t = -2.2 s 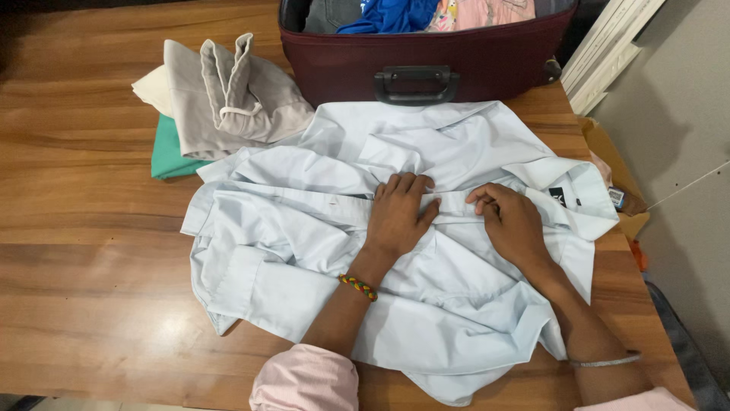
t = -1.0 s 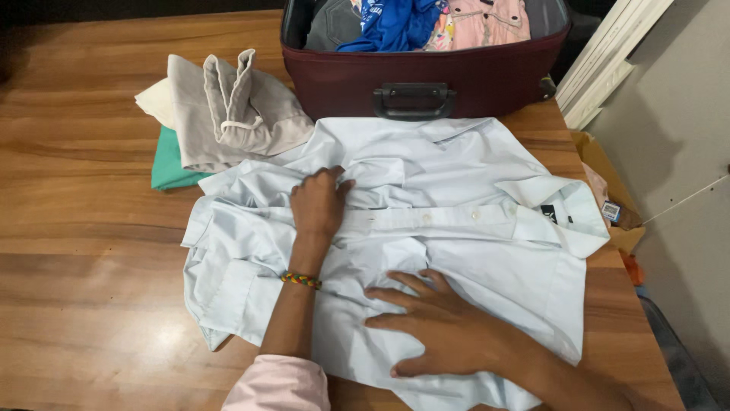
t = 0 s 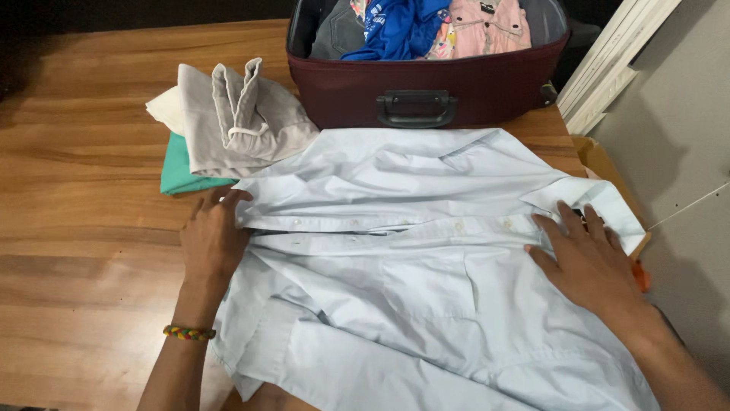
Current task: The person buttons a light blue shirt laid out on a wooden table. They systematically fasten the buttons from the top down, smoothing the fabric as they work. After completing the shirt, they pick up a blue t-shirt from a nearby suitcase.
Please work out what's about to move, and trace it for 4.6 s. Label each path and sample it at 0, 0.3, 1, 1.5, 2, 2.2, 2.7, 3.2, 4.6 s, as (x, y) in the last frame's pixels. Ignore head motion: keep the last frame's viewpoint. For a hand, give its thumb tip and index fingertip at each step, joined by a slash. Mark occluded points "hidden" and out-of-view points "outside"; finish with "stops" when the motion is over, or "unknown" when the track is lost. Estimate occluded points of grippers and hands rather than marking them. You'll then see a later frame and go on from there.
left hand: (245, 230)/(250, 198) (398, 237)/(400, 226) (394, 228)/(398, 218) (396, 224)/(399, 222) (400, 227)/(399, 220) (407, 231)/(404, 222) (404, 233)/(409, 222) (405, 232)/(410, 225) (405, 233)/(410, 228)
right hand: (530, 249)/(538, 214) (442, 232)/(440, 215) (423, 243)/(425, 224) (414, 251)/(414, 233) (419, 248)/(416, 240) (421, 244)/(417, 232) stops

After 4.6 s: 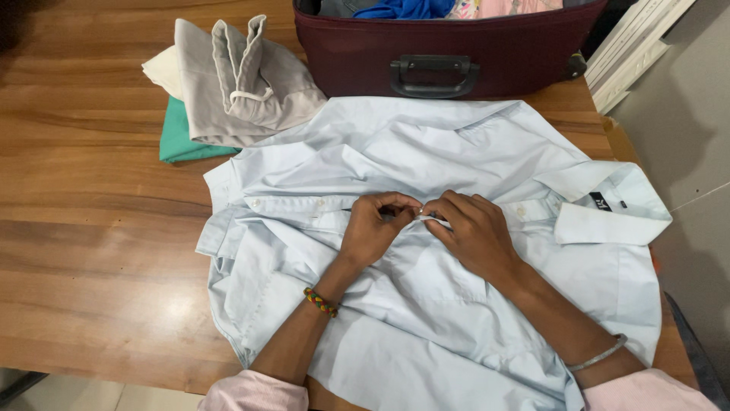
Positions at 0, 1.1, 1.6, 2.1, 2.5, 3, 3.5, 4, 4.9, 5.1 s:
left hand: (414, 213)/(419, 208) (415, 227)/(418, 201) (408, 218)/(413, 201) (417, 228)/(417, 210) (416, 225)/(417, 205) (414, 225)/(413, 213) (414, 228)/(413, 216) (417, 235)/(415, 219) (418, 230)/(416, 219) (414, 222)/(413, 213)

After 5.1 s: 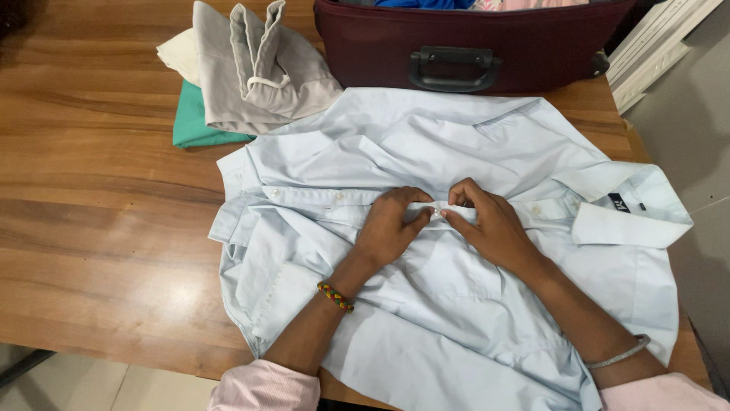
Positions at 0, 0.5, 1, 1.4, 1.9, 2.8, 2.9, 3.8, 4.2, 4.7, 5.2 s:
light blue button-up shirt: (440, 245) (441, 245) (441, 243) (464, 239) (471, 240) (468, 232) stops
left hand: (429, 213)/(428, 204) (433, 218)/(436, 204) (427, 207)/(418, 190) (402, 194)/(396, 183) (423, 211)/(417, 203) (412, 199)/(419, 192) (415, 200)/(420, 196) (416, 200)/(417, 204) stops
right hand: (444, 216)/(454, 206) (458, 212)/(446, 205) (477, 186)/(472, 183) (517, 176)/(523, 174) (523, 176)/(529, 171) (428, 214)/(423, 203) (429, 213)/(427, 203) (431, 213)/(430, 202) (431, 213)/(429, 202) (430, 214)/(432, 204) (429, 215)/(431, 209)

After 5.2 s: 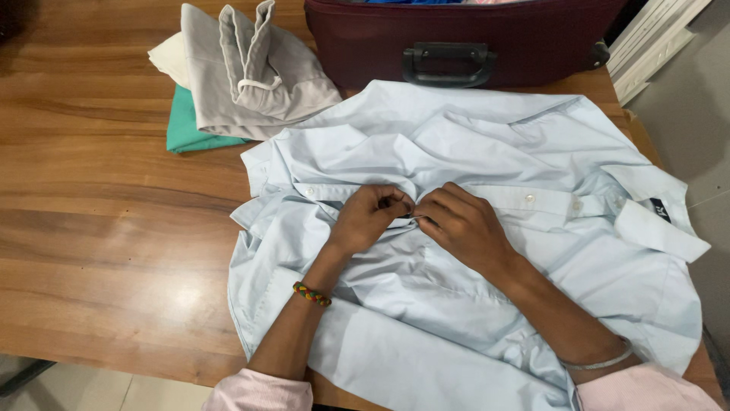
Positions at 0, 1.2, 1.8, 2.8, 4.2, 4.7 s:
light blue button-up shirt: (462, 236) (460, 237) (461, 238) (459, 235) (459, 234) (515, 243)
left hand: (406, 207)/(411, 211) (407, 205)/(406, 198) (411, 208)/(403, 198) (418, 222)/(412, 210) (417, 213)/(412, 197) (426, 218)/(415, 208)
right hand: (420, 220)/(421, 213) (417, 210)/(421, 198) (422, 211)/(424, 204) (425, 210)/(423, 197) (433, 205)/(432, 187) (500, 225)/(505, 194)

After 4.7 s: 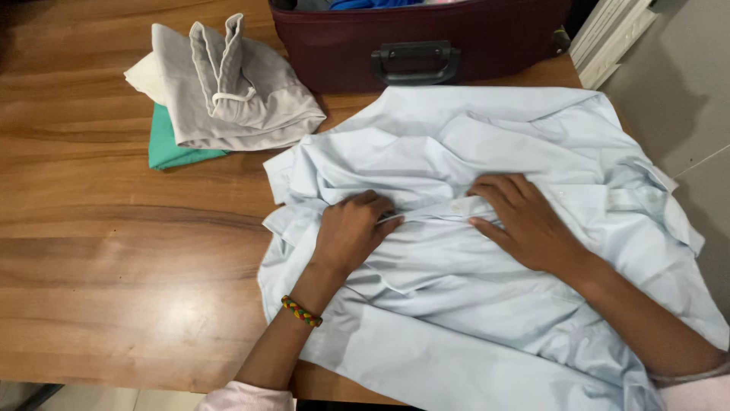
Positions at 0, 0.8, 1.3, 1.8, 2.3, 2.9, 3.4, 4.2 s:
light blue button-up shirt: (485, 240) (517, 246) (506, 243) stops
left hand: (399, 222)/(389, 213) (419, 215)/(430, 209) (426, 216)/(429, 211) (424, 212)/(423, 207) (426, 215)/(425, 208) (426, 213)/(430, 206) (427, 214)/(426, 198) (424, 218)/(428, 198)
right hand: (470, 224)/(473, 193) (436, 229)/(441, 210) (435, 233)/(439, 220) (432, 233)/(436, 217) (436, 228)/(436, 220) (435, 224)/(441, 216) (435, 224)/(435, 210) (436, 221)/(438, 211)

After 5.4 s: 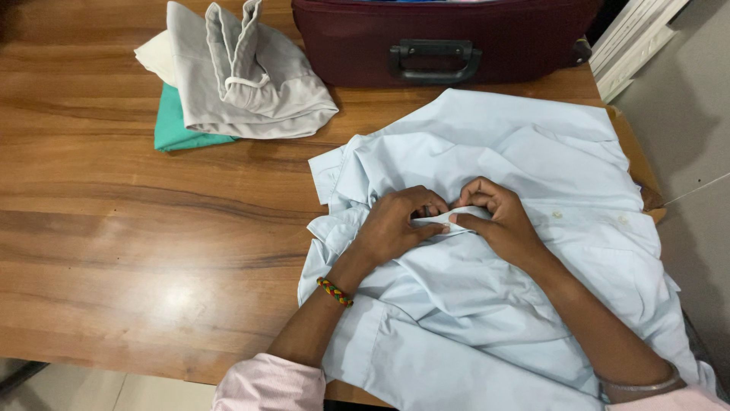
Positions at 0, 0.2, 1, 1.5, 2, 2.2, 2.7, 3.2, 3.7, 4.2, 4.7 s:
light blue button-up shirt: (511, 247) (511, 246) (506, 246) (502, 247) (497, 247) (495, 245) (497, 243) (496, 243) (498, 241) stops
left hand: (446, 231)/(443, 213) (443, 228)/(434, 210) (385, 201)/(389, 193) (381, 213)/(385, 203) (380, 204)/(380, 202) (381, 205)/(386, 198) (384, 208)/(390, 200) (386, 209)/(393, 203) (394, 211)/(403, 205) (395, 208)/(402, 203) (397, 206)/(403, 204)
right hand: (452, 220)/(462, 208) (450, 218)/(458, 209) (458, 218)/(449, 215) (426, 237)/(419, 211) (393, 225)/(390, 218) (395, 235)/(395, 226) (399, 217)/(397, 204) (401, 226)/(397, 216) (404, 218)/(407, 209) (402, 216)/(405, 204) (403, 212)/(412, 201)

